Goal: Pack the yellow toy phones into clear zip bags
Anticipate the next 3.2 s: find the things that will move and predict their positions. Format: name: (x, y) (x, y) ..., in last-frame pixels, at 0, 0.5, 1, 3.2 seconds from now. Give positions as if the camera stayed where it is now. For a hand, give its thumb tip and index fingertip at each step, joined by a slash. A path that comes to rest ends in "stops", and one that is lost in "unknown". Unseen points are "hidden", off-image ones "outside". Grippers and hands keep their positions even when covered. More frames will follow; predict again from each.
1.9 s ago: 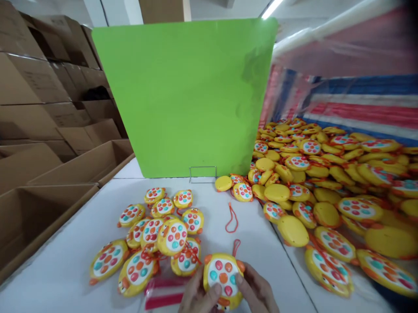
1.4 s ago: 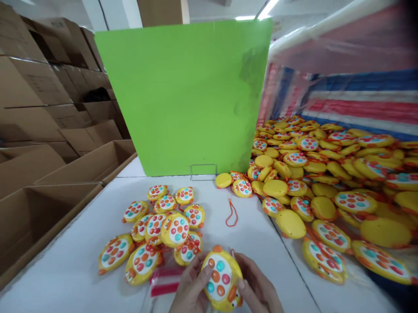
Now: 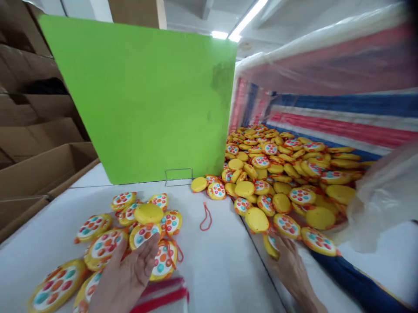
yellow duck toy phone: (149, 213) (172, 206) stops
yellow duck toy phone: (273, 243) (208, 291) (207, 310) (205, 243)
yellow duck toy phone: (257, 219) (257, 219) (257, 219) (213, 272)
left hand: (135, 244)/(155, 235) (202, 285)/(201, 277) outside/(205, 283) (202, 278)/(201, 264)
right hand: (274, 255)/(268, 234) (220, 302)/(220, 270) (214, 299)/(209, 289) (227, 268)/(219, 263)

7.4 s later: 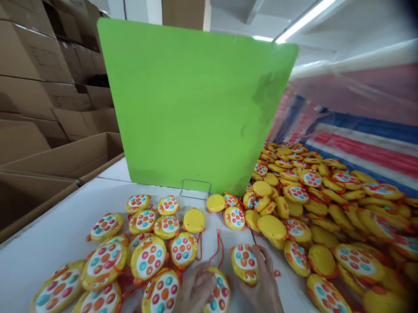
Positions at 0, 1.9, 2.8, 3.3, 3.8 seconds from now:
yellow duck toy phone: (216, 203) (213, 224) (204, 267) (206, 283) (203, 284)
right hand: (239, 273)/(246, 248) (223, 222)/(218, 216) (219, 265)/(213, 255) (214, 271)/(208, 271) (212, 266)/(207, 262)

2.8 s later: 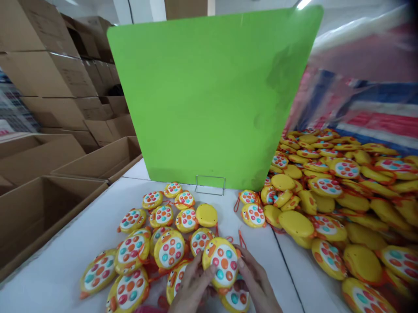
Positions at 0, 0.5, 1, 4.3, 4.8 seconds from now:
yellow duck toy phone: (221, 262) (223, 278) (220, 278) hidden hidden
yellow duck toy phone: (253, 215) (253, 215) (253, 215) (213, 277) (183, 230)
left hand: (213, 263)/(206, 252) (222, 288)/(211, 255) (218, 287)/(204, 252) (201, 280)/(194, 259) (179, 241)/(181, 237)
right hand: (237, 261)/(231, 250) (232, 267)/(225, 265) (230, 261)/(224, 256) (224, 272)/(214, 268) (235, 223)/(237, 208)

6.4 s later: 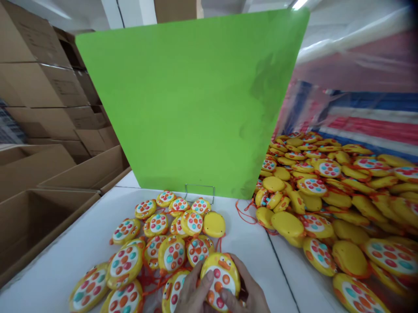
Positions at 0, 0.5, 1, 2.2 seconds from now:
yellow duck toy phone: (219, 280) (175, 214) (169, 204) (169, 204)
yellow duck toy phone: (287, 224) (281, 222) (243, 267) (224, 293)
right hand: (224, 294)/(224, 258) (285, 231)/(277, 216) (252, 265)/(243, 253) (230, 288)/(224, 266)

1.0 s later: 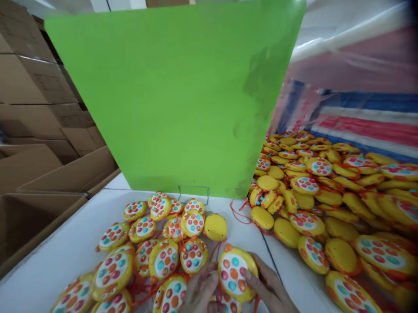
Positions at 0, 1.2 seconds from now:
yellow duck toy phone: (236, 273) (216, 303)
left hand: (214, 272)/(216, 265) outside/(213, 282)
right hand: (246, 269)/(237, 256) (223, 296)/(217, 272)

